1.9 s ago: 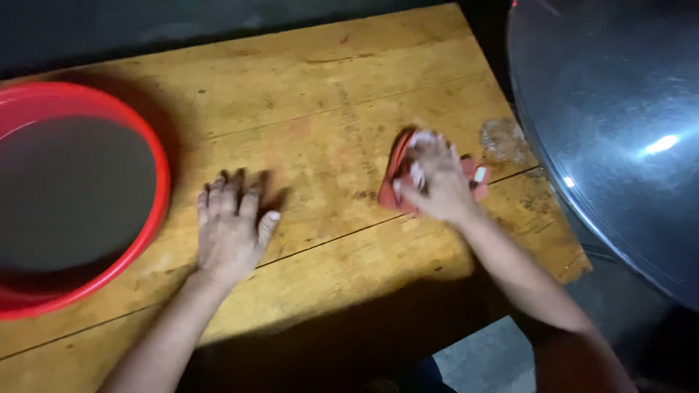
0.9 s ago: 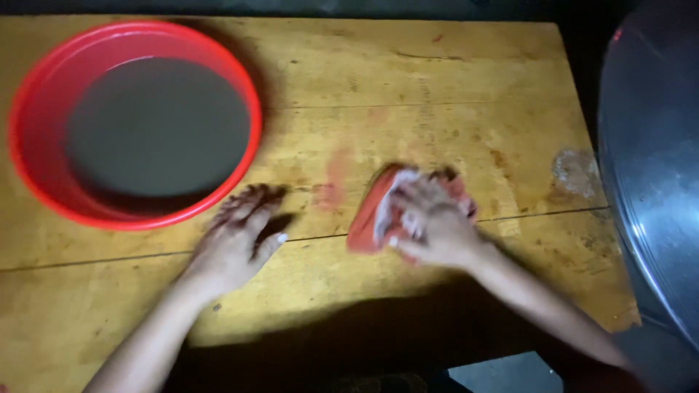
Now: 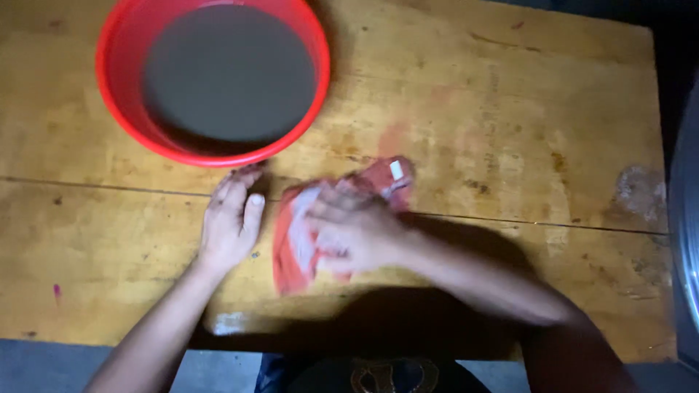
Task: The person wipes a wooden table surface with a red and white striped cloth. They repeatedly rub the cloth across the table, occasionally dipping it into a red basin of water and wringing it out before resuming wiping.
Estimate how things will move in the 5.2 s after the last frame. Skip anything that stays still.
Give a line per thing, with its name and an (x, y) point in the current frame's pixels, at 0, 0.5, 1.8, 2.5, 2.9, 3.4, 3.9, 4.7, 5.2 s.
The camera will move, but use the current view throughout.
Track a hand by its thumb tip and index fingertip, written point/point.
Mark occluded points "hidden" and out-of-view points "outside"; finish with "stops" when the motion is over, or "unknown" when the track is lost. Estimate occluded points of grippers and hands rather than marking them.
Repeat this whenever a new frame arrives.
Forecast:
red and white striped cloth: (333, 218) (319, 212) (418, 145) (483, 261) (486, 195) (613, 288) (578, 279) (546, 207) (557, 139)
left hand: (259, 197)/(264, 175) (237, 187)/(254, 175) (272, 180)/(270, 189) (436, 212)/(439, 189) (429, 212)/(428, 186) (452, 240)/(463, 202) (500, 268)/(517, 223) (495, 233)/(494, 198) (502, 223)/(493, 188)
right hand: (318, 256)/(308, 221) (271, 237)/(269, 193) (391, 171)/(402, 134) (468, 295)/(473, 255) (451, 216)/(467, 182) (589, 293)/(610, 273) (571, 297)/(571, 312) (517, 216)/(526, 187) (516, 131)/(533, 117)

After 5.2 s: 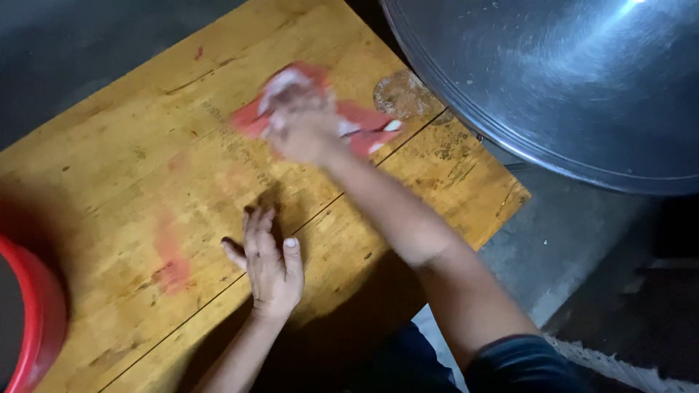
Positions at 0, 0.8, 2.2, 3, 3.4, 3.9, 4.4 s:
red and white striped cloth: (311, 112) (362, 74) (304, 212) (185, 352) outside outside outside
left hand: (294, 239)/(272, 212) (281, 240)/(258, 214) (270, 234)/(263, 216) outside/(63, 390) outside outside outside
right hand: (271, 136)/(282, 109) (319, 68)/(330, 49) (299, 245)/(287, 222) (259, 260)/(230, 242) outside outside (2, 333)/outside

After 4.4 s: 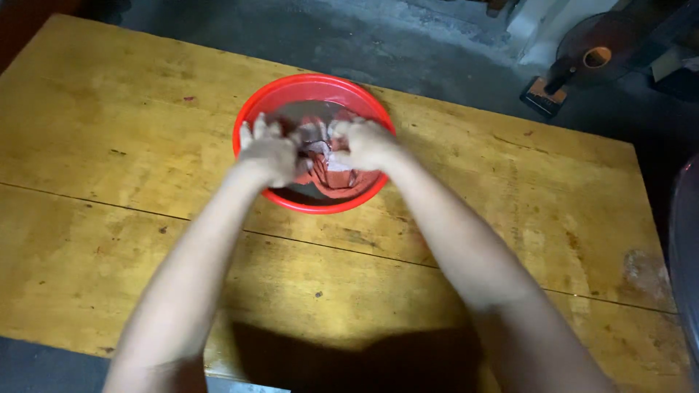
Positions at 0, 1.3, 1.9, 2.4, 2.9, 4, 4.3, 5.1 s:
red and white striped cloth: (328, 160) (326, 92) (318, 160) (322, 163) (316, 119) (307, 112) (306, 115) (310, 109)
left hand: (310, 162)/(299, 137) (301, 50)/(307, 63) (308, 157)/(308, 127) (313, 158)/(311, 160) (249, 57)/(274, 80) (294, 90)/(314, 106) (304, 85)/(322, 104) (299, 96)/(308, 112)
right hand: (333, 163)/(333, 142) (352, 57)/(339, 45) (327, 171)/(326, 129) (330, 178)/(331, 149) (329, 133)/(326, 119) (293, 115)/(298, 106) (294, 111)/(304, 107) (289, 100)/(300, 53)

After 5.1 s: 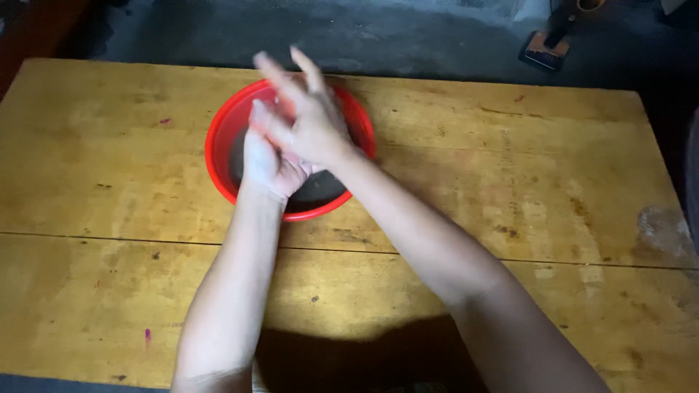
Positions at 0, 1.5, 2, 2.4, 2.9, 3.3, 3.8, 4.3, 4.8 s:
red and white striped cloth: (284, 118) (284, 156) (289, 143) (293, 131) (423, 133) (522, 121) (485, 245) (463, 188) (465, 263)
left hand: (270, 107)/(280, 122) (260, 94)/(276, 76) (271, 84)/(287, 74) (265, 88)/(281, 86) (372, 142)/(376, 130) (394, 102)/(394, 123) (449, 218)/(446, 196) (456, 180)/(454, 153) (455, 282)/(457, 237)
right hand: (262, 113)/(264, 65) (255, 153)/(255, 124) (257, 127)/(277, 130) (273, 130)/(288, 127) (479, 81)/(469, 70) (693, 72)/(675, 67) (488, 240)/(487, 206) (458, 189)/(468, 161) (460, 295)/(468, 245)

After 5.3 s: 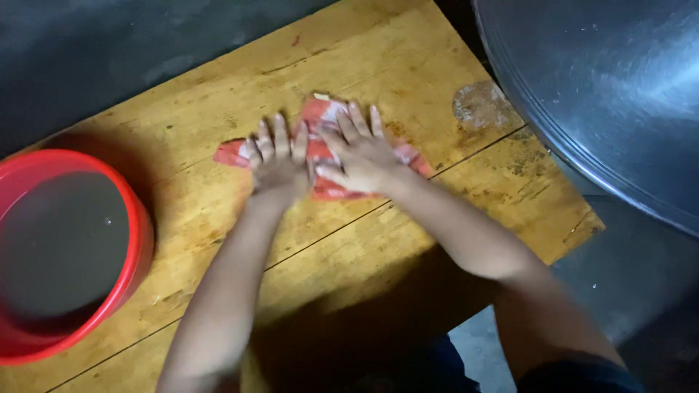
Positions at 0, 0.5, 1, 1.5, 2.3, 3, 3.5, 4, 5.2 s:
red and white striped cloth: (322, 153) (380, 250) (374, 240) (387, 105) (375, 153) (426, 248) (422, 112) (478, 193) (420, 162)
left hand: (313, 157)/(302, 123) (336, 319)/(334, 287) (348, 232)/(339, 220) (299, 218)/(295, 189) (372, 171)/(368, 145) (425, 296)/(429, 262) (426, 150)/(409, 115) (470, 250)/(473, 206) (422, 214)/(412, 170)
right hand: (318, 172)/(318, 129) (409, 231)/(408, 199) (404, 149)/(400, 141) (650, 99)/(637, 80) (383, 177)/(379, 139) (437, 295)/(437, 249) (422, 129)/(425, 92) (478, 231)/(490, 188) (417, 200)/(420, 157)

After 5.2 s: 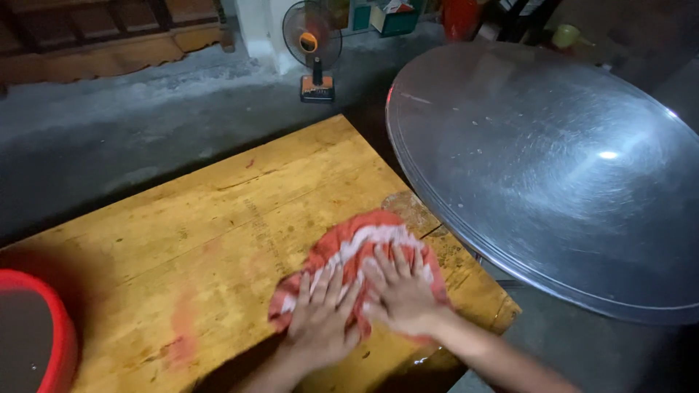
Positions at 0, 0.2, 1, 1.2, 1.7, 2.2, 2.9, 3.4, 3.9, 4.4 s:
red and white striped cloth: (360, 271) (353, 272) (312, 170) (308, 178) (293, 225) (280, 293) (250, 268) (256, 324) (254, 329) (240, 308)
left hand: (367, 324)/(353, 279) (360, 313)/(346, 272) (310, 189)/(299, 169) (309, 199)/(296, 178) (293, 263)/(281, 233) (299, 344)/(279, 299) (267, 305)/(242, 268) (274, 379)/(248, 329) (263, 389)/(248, 337) (245, 352)/(232, 303)
right hand: (361, 309)/(362, 265) (354, 297)/(352, 257) (312, 169)/(320, 147) (313, 180)/(320, 158) (298, 236)/(304, 206) (287, 322)/(283, 275) (264, 286)/(263, 248) (271, 351)/(265, 304) (267, 354)/(259, 310) (244, 320)/(246, 280)

